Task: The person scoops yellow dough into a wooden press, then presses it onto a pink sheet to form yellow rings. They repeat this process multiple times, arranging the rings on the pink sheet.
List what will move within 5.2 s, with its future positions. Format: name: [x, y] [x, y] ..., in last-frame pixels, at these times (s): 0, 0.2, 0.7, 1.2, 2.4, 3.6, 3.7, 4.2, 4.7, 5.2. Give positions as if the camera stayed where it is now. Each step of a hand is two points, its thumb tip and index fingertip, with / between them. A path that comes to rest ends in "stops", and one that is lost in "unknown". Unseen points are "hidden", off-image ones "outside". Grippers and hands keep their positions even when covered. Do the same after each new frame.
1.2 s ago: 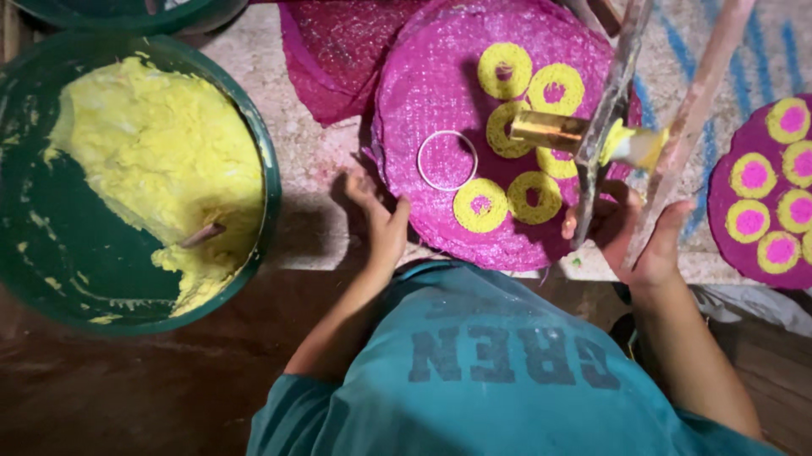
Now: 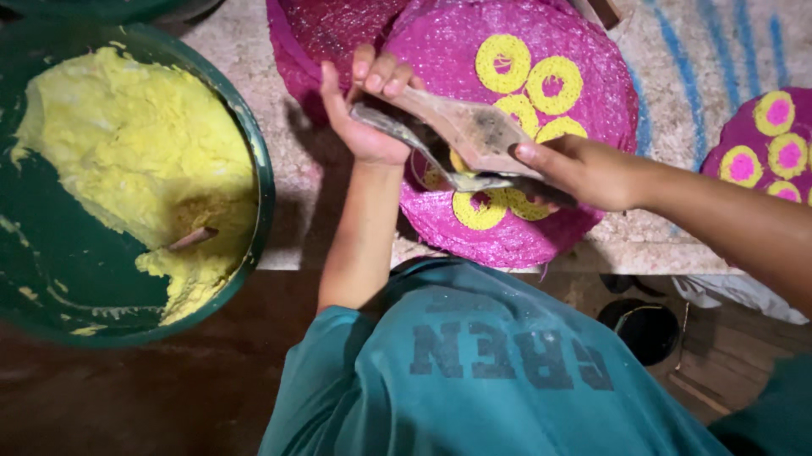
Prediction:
wooden dough press with brass barrel and yellow dough: [467, 146] [465, 129] [455, 141] [506, 82] [528, 117] [458, 83] [472, 86] [593, 29] [691, 170] [725, 215]
thin white plastic ring: [438, 165] [438, 165] [438, 165] [438, 165] [438, 165] [438, 165] [438, 165] [451, 106] [433, 56] [429, 39]
left hand: [323, 65]/[359, 81] [339, 49]/[369, 64] [322, 59]/[358, 78] [438, 127]/[417, 77] [443, 21]/[475, 2] outside/[365, 25] [376, 5]/[384, 33] [461, 136]/[429, 54] [439, 90]/outside [440, 71]/outside
right hand: [522, 146]/[532, 193] [524, 135]/[539, 165] [509, 147]/[520, 185] [571, 113]/[555, 128] [588, 134]/[563, 175] [504, 82]/[514, 109] [519, 81]/[534, 116] [659, 61]/[619, 97] [713, 233]/[646, 226] [736, 280]/[671, 259]

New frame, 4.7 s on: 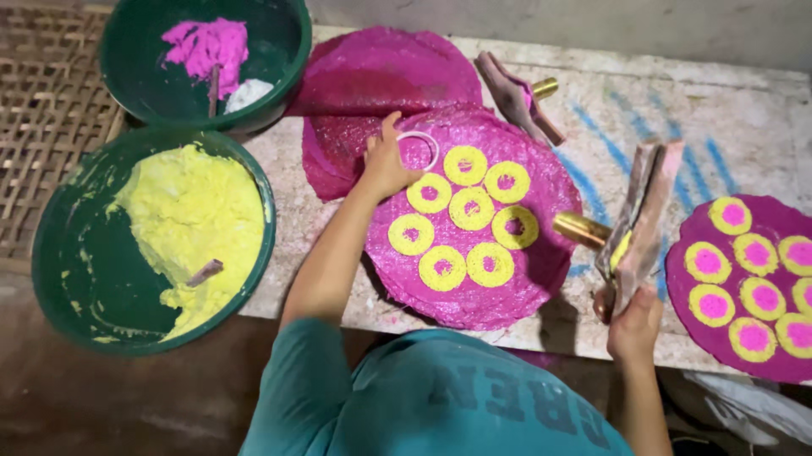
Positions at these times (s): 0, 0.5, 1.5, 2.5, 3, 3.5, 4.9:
wooden dough press with brass barrel and yellow dough: [628, 238] [667, 277] outside [113, 259] [115, 259] [128, 255] [110, 257]
thin white plastic ring: [416, 152] [416, 144] [438, 114] stops
wooden spatula for yellow dough: [204, 272] [204, 272] [204, 272] [250, 228] [95, 223] [85, 233] [86, 271]
left hand: [424, 178]/[396, 114] [426, 166]/[399, 102] [122, 427]/[136, 391] [133, 293]/[124, 276] [137, 299]/[114, 268] [147, 294]/[124, 267] [131, 279]/[97, 240]
right hand: [655, 289]/[606, 291] [687, 335]/[636, 324] [163, 435]/[206, 400] [269, 226]/[277, 219] [82, 253]/[63, 238] [63, 252]/[43, 252] [137, 258]/[120, 246]

